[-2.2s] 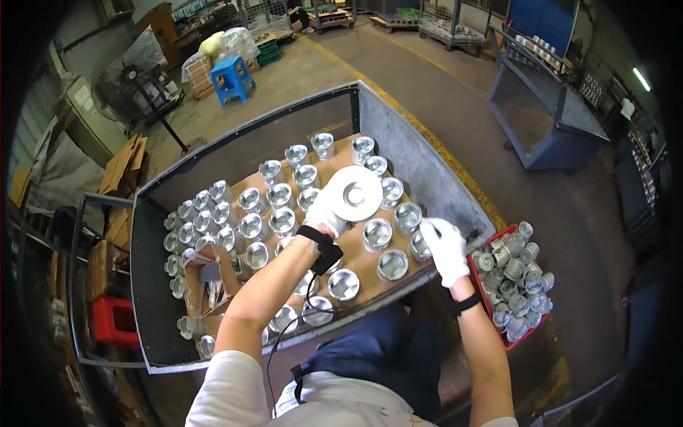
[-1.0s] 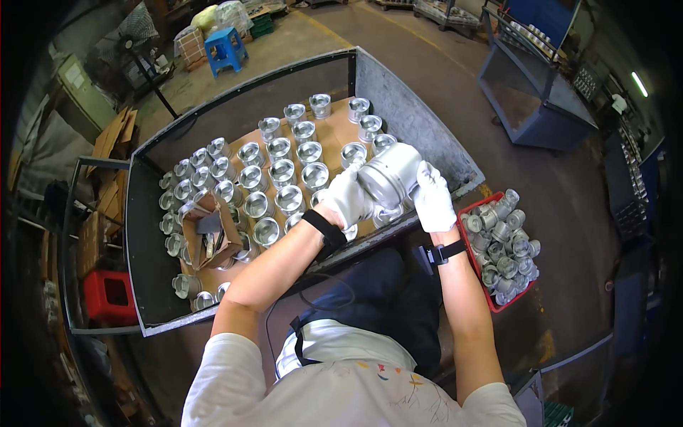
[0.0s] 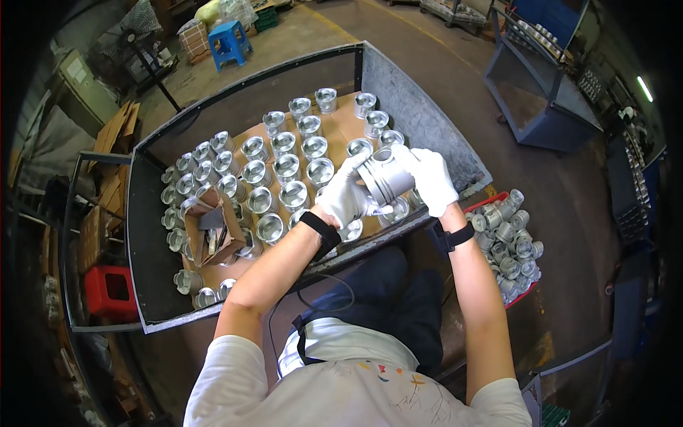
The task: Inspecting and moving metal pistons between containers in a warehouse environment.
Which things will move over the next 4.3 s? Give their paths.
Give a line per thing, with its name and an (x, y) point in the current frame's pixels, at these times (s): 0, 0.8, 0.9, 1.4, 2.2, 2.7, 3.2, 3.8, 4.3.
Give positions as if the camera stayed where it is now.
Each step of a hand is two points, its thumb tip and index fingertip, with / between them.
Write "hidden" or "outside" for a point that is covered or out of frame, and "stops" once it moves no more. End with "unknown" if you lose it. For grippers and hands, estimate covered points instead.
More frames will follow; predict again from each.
silver metal piston: (387, 175) (377, 174) (370, 174) (360, 150) (312, 134) (345, 129) stops
left hand: (363, 153)/(386, 158) (354, 156)/(379, 161) (352, 156)/(370, 164) (351, 154)/(357, 157) (329, 143)/(327, 146) (378, 162)/(377, 158) (410, 177)/(403, 172) (342, 123)/(339, 121) (338, 107)/(329, 95)
right hand: (399, 159)/(397, 161) (397, 166)/(389, 169) (397, 166)/(392, 166) (394, 171)/(396, 166) (397, 196)/(404, 203) (399, 198)/(406, 205) (401, 195)/(405, 200) (397, 199)/(403, 203) (398, 197)/(401, 193)

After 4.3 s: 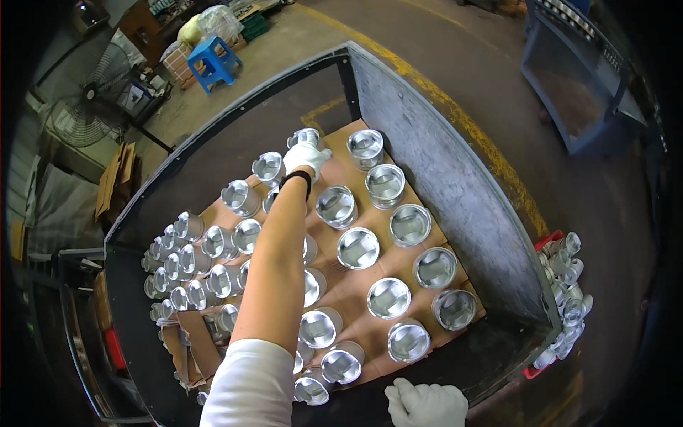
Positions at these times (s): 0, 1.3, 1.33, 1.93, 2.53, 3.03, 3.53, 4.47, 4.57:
silver metal piston: (305, 141) (290, 378) (292, 384) (296, 422) (286, 413) (286, 423) outside outside outside
left hand: (330, 153)/(315, 133) (277, 316)/(310, 333) (285, 326)/(314, 344) (293, 374)/(317, 386) (267, 375)/(306, 374) (268, 360)/(309, 349) (247, 380)/(304, 372) (289, 399)/(334, 378) (275, 391)/(326, 377)
right hand: (398, 391)/(405, 385) (395, 346)/(372, 335) (388, 340)/(360, 326) (339, 360)/(315, 351) (361, 361)/(354, 337) (351, 389)/(348, 364) (340, 399)/(345, 384) (340, 365)/(336, 357) (350, 371)/(345, 352)

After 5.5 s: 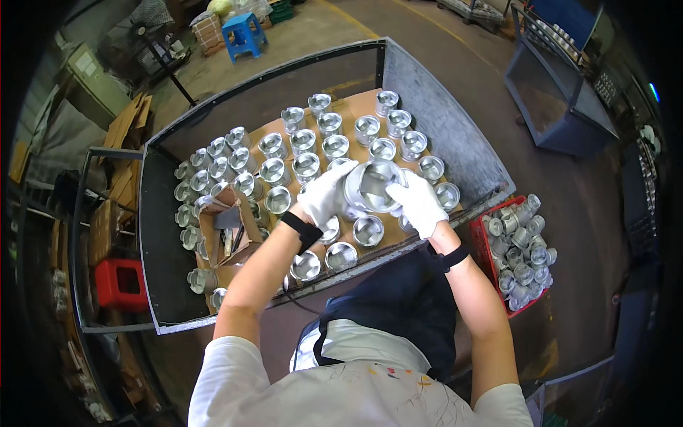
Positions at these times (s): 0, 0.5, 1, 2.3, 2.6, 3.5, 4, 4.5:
silver metal piston: (375, 187) (365, 171) (346, 87) (352, 107) stops
silver metal piston: (367, 231) (367, 231) (367, 231) (367, 231) (367, 234) (385, 173) (392, 199) (381, 193)
left hand: (347, 165)/(364, 168) (357, 175)/(360, 176) (342, 98)/(345, 99) (366, 235)/(363, 225) (365, 253)/(359, 244) (349, 163)/(370, 159) (366, 182)/(385, 180) (366, 171)/(394, 179)
right hand: (389, 187)/(385, 182) (397, 191)/(398, 177) (422, 206)/(427, 205) (419, 204)/(426, 210) (421, 205)/(423, 207) (383, 189)/(381, 172) (409, 161)/(396, 161) (399, 153)/(387, 153)

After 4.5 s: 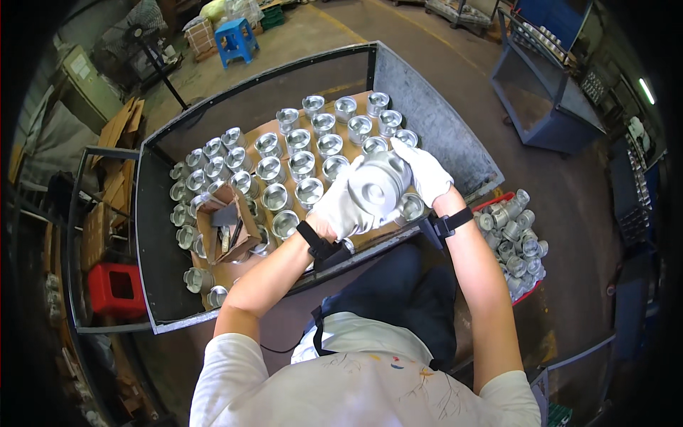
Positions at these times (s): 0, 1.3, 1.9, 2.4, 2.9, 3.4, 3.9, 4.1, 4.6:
silver metal piston: (379, 183) (391, 177) (385, 182) (389, 174) (378, 174) (391, 190) (381, 180) (382, 180) (370, 198)
left hand: (364, 162)/(391, 170) (375, 169)/(402, 175) (363, 161)/(385, 170) (370, 162)/(384, 163) (355, 152)/(387, 160) (371, 170)/(384, 173) (359, 159)/(391, 168) (360, 158)/(386, 168) (366, 205)/(369, 205)
right hand: (395, 146)/(383, 147) (407, 154)/(392, 152) (414, 163)/(402, 156) (405, 164)/(400, 158) (399, 178)/(407, 177) (390, 159)/(400, 174) (407, 162)/(402, 173) (398, 174)/(391, 173) (413, 187)/(411, 181)

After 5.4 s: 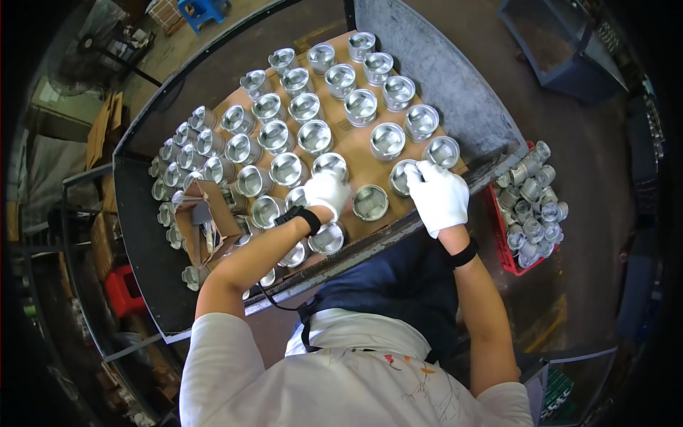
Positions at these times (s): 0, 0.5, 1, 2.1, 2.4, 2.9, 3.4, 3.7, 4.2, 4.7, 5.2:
silver metal piston: (330, 168) (334, 166) (352, 151) (344, 177) (346, 178) (350, 184) (364, 160) (355, 156) (359, 159) (369, 165) (354, 157)
left hand: (349, 187)/(340, 177) (337, 170)/(329, 162) (334, 132)/(353, 125) (343, 144)/(364, 135) (347, 144)/(366, 138) (348, 137)/(369, 133) (332, 149)/(364, 141) (321, 153)/(359, 146) (319, 150)/(359, 146) (336, 161)/(368, 157) (317, 146)/(362, 149)
right hand: (414, 170)/(418, 174) (411, 167)/(417, 176) (389, 144)/(373, 139) (374, 147)/(356, 143) (378, 151)/(357, 144) (379, 156)/(365, 142) (383, 151)/(380, 139) (379, 153)/(379, 150) (370, 170)/(370, 158) (369, 126)/(374, 143) (377, 156)/(367, 157)

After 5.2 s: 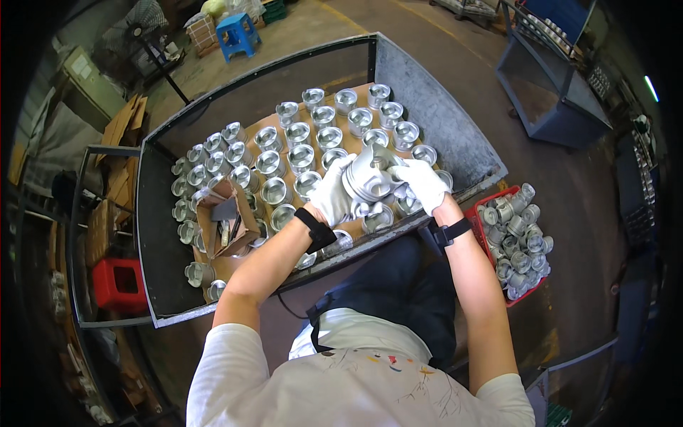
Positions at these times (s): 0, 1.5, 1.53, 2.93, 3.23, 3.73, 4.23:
silver metal piston: (370, 174) (352, 197) (352, 197) hidden hidden hidden hidden
silver metal piston: (334, 160) (329, 163) (329, 162) (369, 177) (362, 186) (371, 178) (380, 174)
left hand: (351, 152)/(382, 159) (343, 176)/(333, 172) (341, 176)/(332, 172) (362, 158)/(377, 155) (361, 154)/(378, 150) (361, 141)/(377, 139) (360, 151)/(382, 152)
right hand: (392, 166)/(384, 168) (406, 192)/(410, 196) (404, 192)/(408, 196) (395, 152)/(376, 153) (391, 154)/(374, 152) (402, 150)/(392, 142) (401, 154)/(395, 146)

